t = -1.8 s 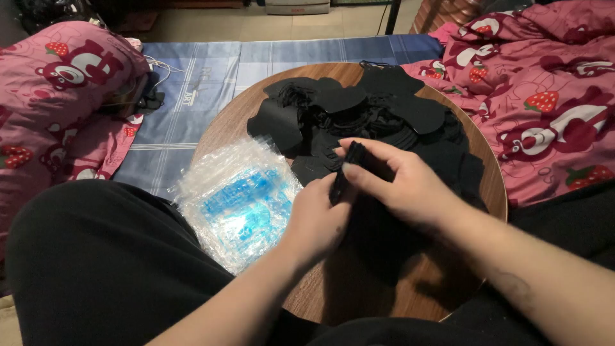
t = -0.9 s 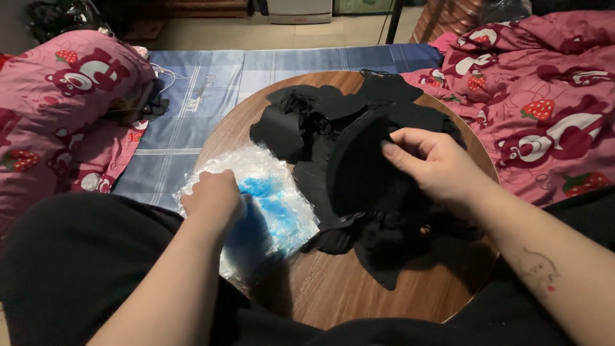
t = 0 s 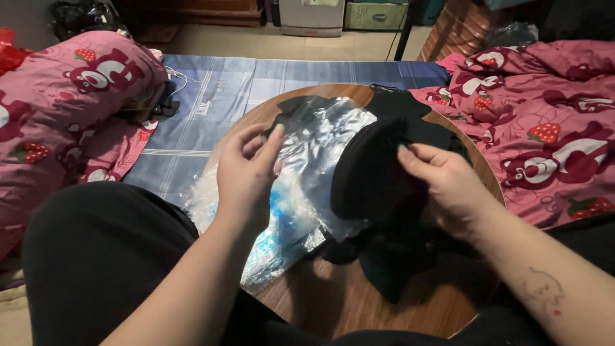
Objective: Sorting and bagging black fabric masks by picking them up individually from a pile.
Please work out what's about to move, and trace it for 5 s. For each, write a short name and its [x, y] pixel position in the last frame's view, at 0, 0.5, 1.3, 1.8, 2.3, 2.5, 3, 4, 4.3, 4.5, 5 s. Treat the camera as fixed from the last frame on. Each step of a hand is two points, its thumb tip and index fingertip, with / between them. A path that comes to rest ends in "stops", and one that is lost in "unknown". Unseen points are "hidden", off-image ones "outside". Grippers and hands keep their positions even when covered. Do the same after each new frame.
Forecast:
stack of black masks: [375, 175] [387, 177] [361, 212] [373, 207] [388, 209] [382, 210] [381, 197] [373, 197] [372, 204] [355, 169] [381, 165]
clear plastic bag: [317, 163] [331, 148] [339, 161] [323, 143] [332, 152] [336, 157] [358, 180] [391, 189] [386, 199] [347, 166] [379, 153]
left hand: [283, 125]/[260, 129] [287, 137]/[308, 147] [335, 182]/[346, 178] [341, 175]/[351, 135] [380, 219]/[394, 189] [364, 197]/[371, 168] [407, 242]/[428, 214] [331, 162]/[338, 188] [356, 177]/[349, 198] [310, 147]/[320, 163] [349, 178]/[360, 195]
right hand: [399, 148]/[387, 153] [412, 151]/[404, 152] [379, 204]/[366, 195] [385, 173]/[379, 184] [391, 165]/[374, 171] [378, 173]/[360, 177] [384, 186]/[378, 195] [373, 185]/[378, 178] [367, 199]/[374, 192] [426, 125]/[391, 162] [417, 140]/[407, 132]

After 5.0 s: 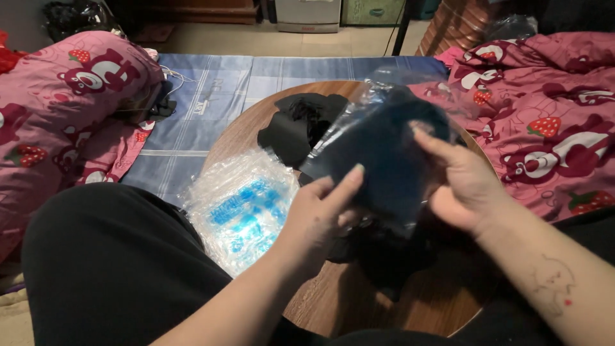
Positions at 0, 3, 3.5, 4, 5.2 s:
left hand: [355, 173]/[365, 191] [298, 178]/[317, 181] [304, 180]/[321, 183] [304, 181]/[319, 181] [363, 184]/[367, 203]

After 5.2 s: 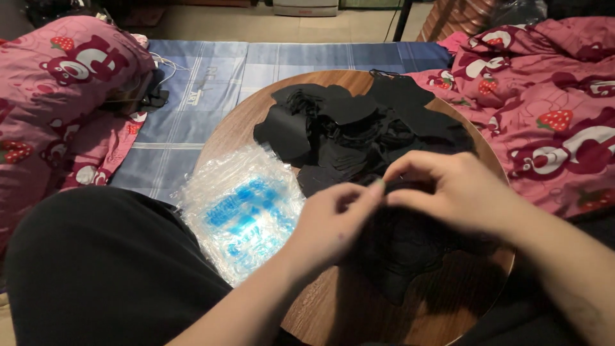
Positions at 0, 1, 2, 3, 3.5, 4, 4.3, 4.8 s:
black fabric mask: [384, 207] [354, 190] [342, 178] [333, 172] [332, 172] [336, 164] hidden hidden
black fabric mask: hidden hidden [428, 177] [420, 170] [412, 175] [390, 163] [365, 186] [368, 191]
left hand: [371, 189]/[374, 208] [351, 176]/[368, 203] [337, 163]/[347, 180] [325, 164]/[343, 172] [328, 160]/[342, 171] [339, 163]/[370, 183] [360, 175]/[375, 203] [360, 179]/[375, 207]
right hand: [397, 201]/[391, 184] [414, 182]/[432, 159] [410, 182]/[429, 160] [446, 174]/[422, 151] [427, 197]/[415, 181] [418, 147]/[416, 127] [388, 168]/[382, 151] [386, 173]/[379, 158]

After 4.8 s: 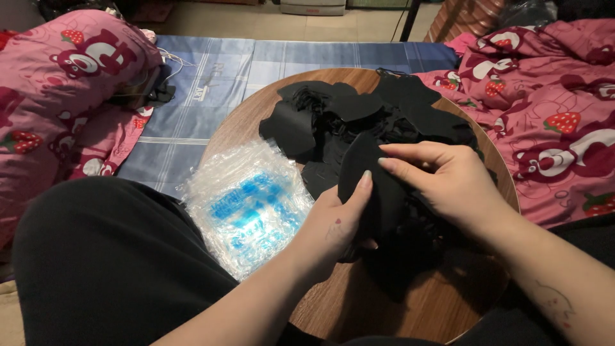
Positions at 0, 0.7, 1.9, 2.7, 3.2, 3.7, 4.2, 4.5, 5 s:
black fabric mask: [373, 185] [320, 159] [338, 157] hidden hidden hidden hidden hidden hidden
black fabric mask: hidden [417, 176] [388, 171] [374, 187] [374, 189] [370, 207] [325, 169] [329, 170] [334, 169]
black fabric mask: hidden hidden hidden hidden hidden hidden [415, 178] [415, 178] [439, 125]
left hand: [366, 173]/[379, 201] [306, 145]/[328, 168] [348, 162]/[366, 189] [369, 175]/[377, 205] [371, 181]/[378, 210] [374, 193]/[375, 224] [304, 145]/[327, 172] [307, 145]/[330, 174] [314, 150]/[339, 167]
right hand: [391, 168]/[384, 153] [403, 183]/[413, 160] [409, 155]/[408, 137] [390, 170]/[384, 151] [386, 169]/[383, 134] [379, 190]/[366, 154] [407, 192]/[418, 154] [409, 204]/[415, 163] [468, 120]/[465, 118]

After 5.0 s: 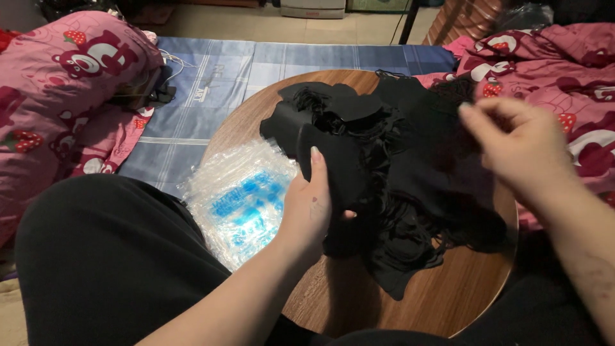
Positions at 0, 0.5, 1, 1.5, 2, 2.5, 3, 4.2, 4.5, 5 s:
black fabric mask: [437, 125] [387, 173] [373, 183] [372, 187] [366, 197] [338, 168] [340, 172] [345, 168] [342, 165] hidden
black fabric mask: hidden hidden hidden hidden hidden hidden [413, 173] [410, 149] [400, 156] [369, 181]
left hand: [313, 149]/[338, 167] [344, 158]/[366, 192] [366, 166]/[377, 198] [365, 171]/[377, 203] [371, 185]/[372, 215] [327, 140]/[332, 172] [345, 164]/[351, 187] [339, 158]/[361, 188] [344, 157]/[374, 181] [355, 159]/[378, 187]
right hand: [466, 120]/[463, 117] [409, 153]/[406, 140] [392, 166]/[383, 147] [388, 168]/[379, 150] [370, 189]/[357, 158] [402, 182]/[397, 160] [405, 202]/[419, 155] [440, 128]/[436, 109] [416, 148]/[421, 119] [385, 168]/[378, 142]

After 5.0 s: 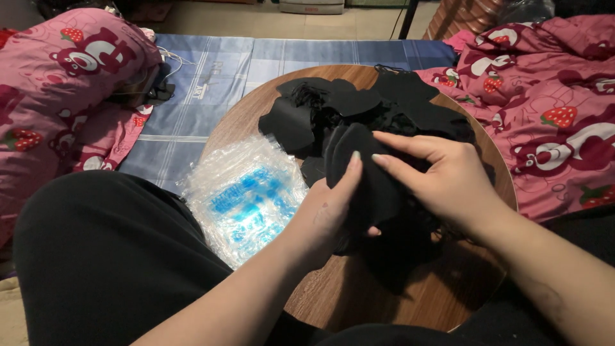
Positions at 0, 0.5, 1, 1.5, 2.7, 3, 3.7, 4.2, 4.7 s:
black fabric mask: [370, 178] [370, 183] [368, 196] [367, 191] [361, 180] [334, 172] [330, 172] [329, 159] hidden
black fabric mask: hidden hidden hidden hidden hidden [418, 174] [417, 173] [393, 156] [372, 182]
left hand: [355, 156]/[379, 184] [369, 165]/[379, 198] [372, 197]/[373, 209] [360, 202]/[360, 201] [354, 169]/[365, 197] [312, 135]/[325, 171] [316, 136]/[327, 171] [335, 147]/[359, 174] [369, 163]/[382, 196]
right hand: [386, 165]/[379, 139] [385, 169]/[375, 146] [369, 192]/[355, 157] [369, 201]/[350, 163] [382, 195]/[373, 127] [397, 181]/[402, 152] [415, 180]/[414, 170] [421, 143]/[419, 121] [389, 166]/[379, 143]

